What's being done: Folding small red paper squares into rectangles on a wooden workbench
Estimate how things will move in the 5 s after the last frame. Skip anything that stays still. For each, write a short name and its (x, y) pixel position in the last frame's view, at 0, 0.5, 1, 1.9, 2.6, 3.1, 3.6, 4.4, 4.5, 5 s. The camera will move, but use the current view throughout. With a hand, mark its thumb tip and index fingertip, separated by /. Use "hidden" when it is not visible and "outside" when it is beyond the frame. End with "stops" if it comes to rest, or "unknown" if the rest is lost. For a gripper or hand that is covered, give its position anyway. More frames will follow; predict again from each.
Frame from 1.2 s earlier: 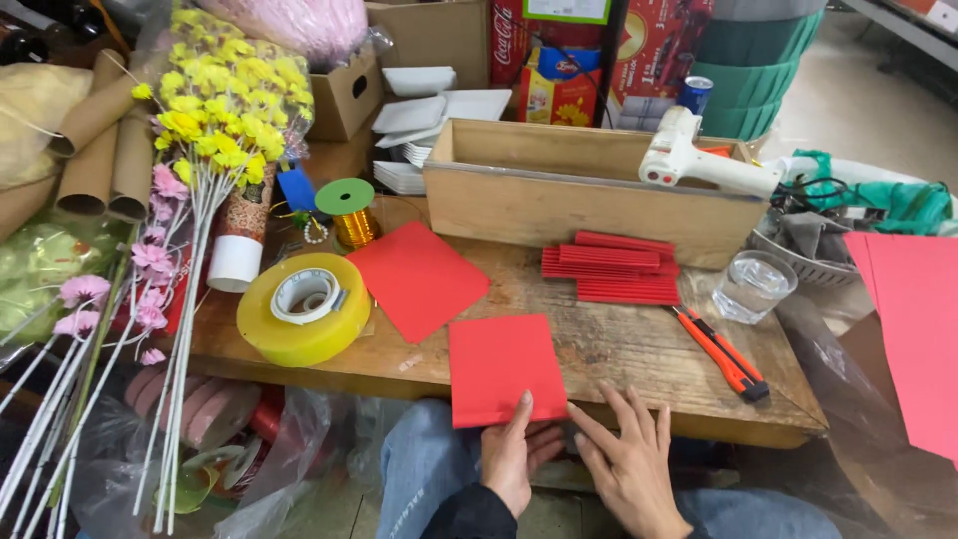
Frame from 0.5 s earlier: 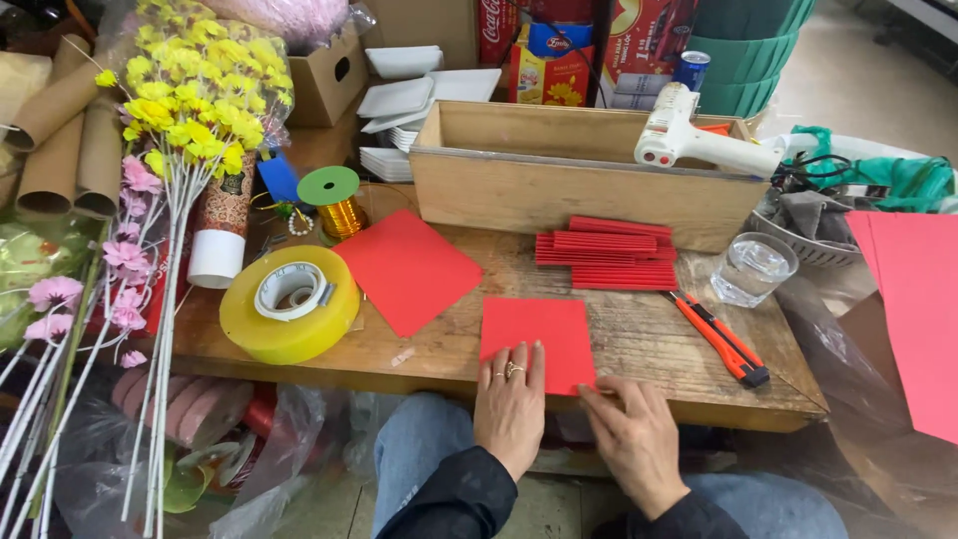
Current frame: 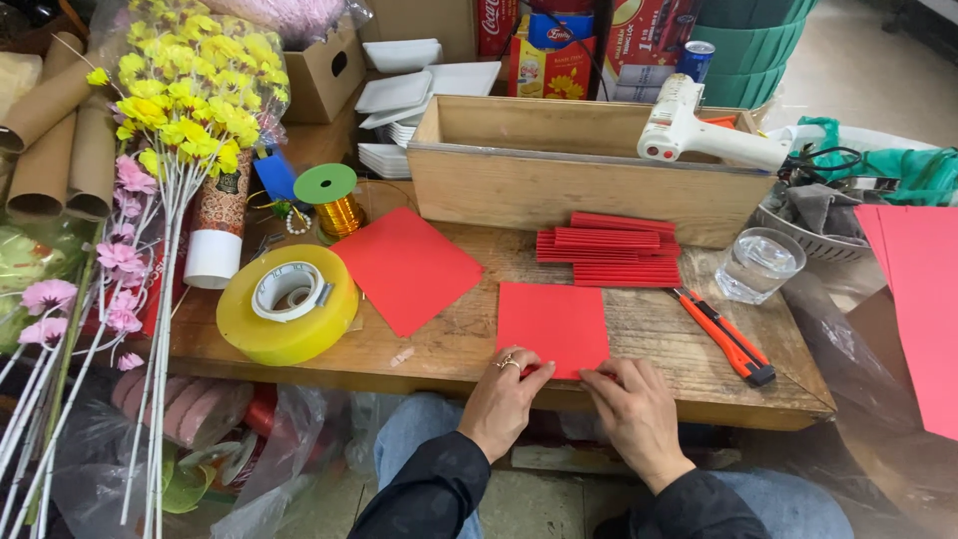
red paper square with pleated edge: (551, 329) (552, 327) (551, 327) (554, 327) (554, 327) (557, 324) (551, 324) (523, 352) (519, 350) (531, 353)
left hand: (527, 379)/(548, 361) (532, 368)/(541, 367) (537, 373)/(540, 368) (558, 418)/(551, 364) (548, 417)/(552, 364) (557, 430)/(555, 363) (555, 436)/(546, 356) (496, 390)/(508, 401) (497, 385)/(508, 407) (555, 390)/(569, 360)
right hand: (586, 385)/(581, 371) (584, 364)/(582, 358) (588, 365)/(587, 359) (635, 364)/(625, 348) (603, 400)/(599, 367) (593, 403)/(591, 363) (597, 400)/(590, 362) (589, 433)/(579, 393) (601, 430)/(598, 389) (595, 394)/(582, 372)

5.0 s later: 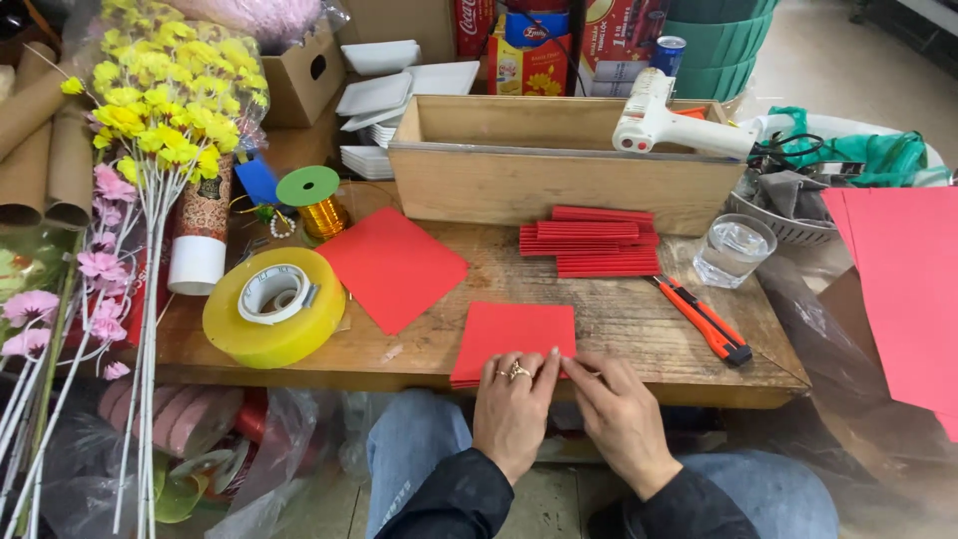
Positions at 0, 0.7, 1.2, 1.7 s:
red paper square with pleated edge: (516, 343) (535, 326) stops
left hand: (541, 377)/(553, 348) (520, 366)/(524, 362) stops
right hand: (579, 379)/(565, 358) (571, 371)/(571, 364) (571, 353)/(571, 346) (570, 356)/(572, 350)

